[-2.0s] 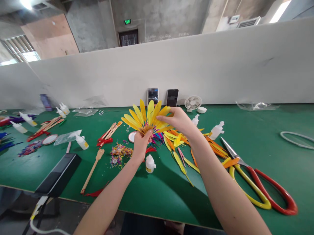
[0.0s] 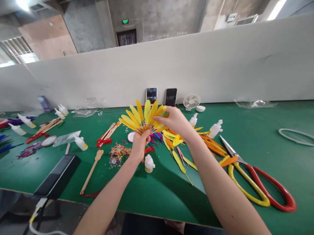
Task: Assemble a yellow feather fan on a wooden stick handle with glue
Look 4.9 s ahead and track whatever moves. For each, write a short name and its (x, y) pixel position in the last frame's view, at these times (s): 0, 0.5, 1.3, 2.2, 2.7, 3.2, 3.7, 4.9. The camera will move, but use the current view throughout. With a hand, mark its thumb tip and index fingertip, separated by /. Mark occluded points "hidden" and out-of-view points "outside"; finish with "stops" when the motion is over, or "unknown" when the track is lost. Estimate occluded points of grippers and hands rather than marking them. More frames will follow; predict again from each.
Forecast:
yellow feather fan on wooden handle: (144, 121) (139, 120) (152, 121) (152, 121) (152, 121) (150, 121) (144, 118) (144, 118)
left hand: (151, 129)/(149, 134) (145, 126)/(144, 129) (157, 132)/(156, 129) (157, 133)/(156, 130) (157, 133)/(157, 131) (155, 131)/(154, 129) (150, 129)/(149, 127) (151, 129)/(148, 128)
right hand: (154, 117)/(153, 117) (171, 100)/(174, 89) (152, 128)/(156, 131) (153, 129)/(157, 131) (153, 129)/(157, 132) (154, 127)/(157, 130) (153, 133)/(146, 128) (150, 134)/(144, 129)

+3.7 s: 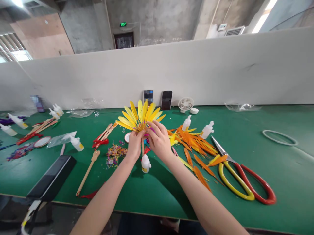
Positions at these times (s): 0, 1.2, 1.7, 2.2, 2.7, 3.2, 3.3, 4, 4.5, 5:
right hand: (149, 133)/(143, 129) (147, 134)/(141, 129) (147, 134)/(142, 130) (146, 134)/(142, 130) (144, 136)/(141, 130) stops

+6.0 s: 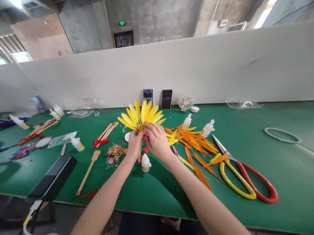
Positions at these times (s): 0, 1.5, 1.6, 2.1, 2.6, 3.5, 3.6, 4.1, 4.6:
left hand: (146, 130)/(143, 129) (140, 126)/(138, 126) (140, 126)/(137, 125) (140, 125)/(137, 124) (141, 126)/(140, 125) (141, 126)/(138, 125) (141, 126)/(138, 125) (146, 127)/(145, 125) (143, 126)/(144, 126)
right hand: (144, 135)/(141, 129) (140, 138)/(142, 138) (140, 138)/(142, 139) (140, 139)/(142, 139) (139, 138)/(142, 140) (139, 139)/(142, 140) (139, 139)/(142, 140) (145, 133)/(149, 135) (144, 132)/(147, 131)

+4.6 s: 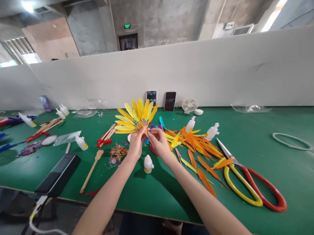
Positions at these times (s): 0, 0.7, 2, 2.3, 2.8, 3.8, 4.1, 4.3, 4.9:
yellow feather fan on wooden handle: (139, 119) (153, 123) (154, 124) (154, 124) (141, 121) (178, 98) (179, 95) (182, 93) (187, 95)
left hand: (147, 126)/(148, 127) (158, 134)/(158, 130) (159, 135)/(158, 128) (160, 135)/(158, 127) (149, 128)/(149, 128) (153, 148)/(156, 144) (155, 142)/(160, 141) (163, 142)/(168, 142) (173, 136)/(173, 136)
right hand: (148, 133)/(150, 132) (154, 129)/(157, 133) (157, 129)/(158, 132) (157, 129)/(158, 132) (150, 132)/(151, 128) (175, 120)/(173, 122) (177, 119)/(175, 118) (180, 118)/(179, 117) (188, 120)/(184, 119)

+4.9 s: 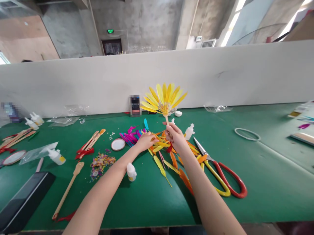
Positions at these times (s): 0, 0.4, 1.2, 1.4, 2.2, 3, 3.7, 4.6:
yellow feather fan on wooden handle: (164, 102) (161, 105) (163, 112) (160, 113) (173, 111) (152, 113) (154, 113) (156, 113)
single yellow feather: hidden hidden (146, 129) (147, 130) (137, 131) (144, 135) (145, 139) (147, 131)
left hand: (157, 141)/(157, 140) (156, 141)/(156, 141) (149, 135)/(147, 136) (151, 136)/(149, 137) (140, 133)/(139, 134) (149, 143)/(145, 143) (153, 147)/(148, 150) (148, 145)/(146, 149)
right hand: (166, 125)/(163, 124) (164, 126)/(161, 125) (153, 134)/(159, 133) (150, 137)/(156, 134) (158, 133)/(163, 133) (143, 138)/(146, 139) (145, 137)/(149, 141) (147, 136)/(150, 141)

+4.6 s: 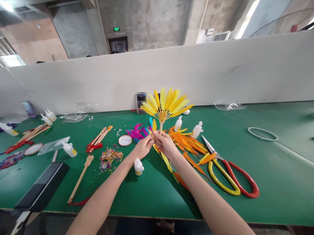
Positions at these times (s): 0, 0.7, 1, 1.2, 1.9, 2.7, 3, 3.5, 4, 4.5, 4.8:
yellow feather fan on wooden handle: (163, 108) (165, 110) (163, 109) (165, 111) (163, 111) (163, 111) (162, 110) (162, 111) (160, 111) (159, 112) (157, 113)
single yellow feather: (154, 127) (152, 134) (154, 128) (152, 128) (155, 130) (155, 129) (154, 127) (154, 128) (152, 127) (150, 127) (149, 129)
left hand: (154, 141)/(153, 144) (157, 138)/(153, 144) (158, 141)/(153, 144) (154, 137)/(150, 142) (153, 136)/(149, 142) (155, 138)/(151, 142) (154, 137)/(150, 140) (153, 138)/(150, 142) (141, 136)/(136, 143) (124, 149)/(124, 151) (138, 138)/(137, 141)
right hand: (154, 131)/(156, 136) (155, 131)/(156, 136) (154, 131)/(157, 137) (155, 129)/(156, 136) (153, 133)/(155, 137) (154, 132)/(154, 136) (153, 133)/(154, 137) (152, 133)/(155, 138) (151, 133)/(153, 137) (151, 133)/(151, 137) (150, 135)/(150, 139)

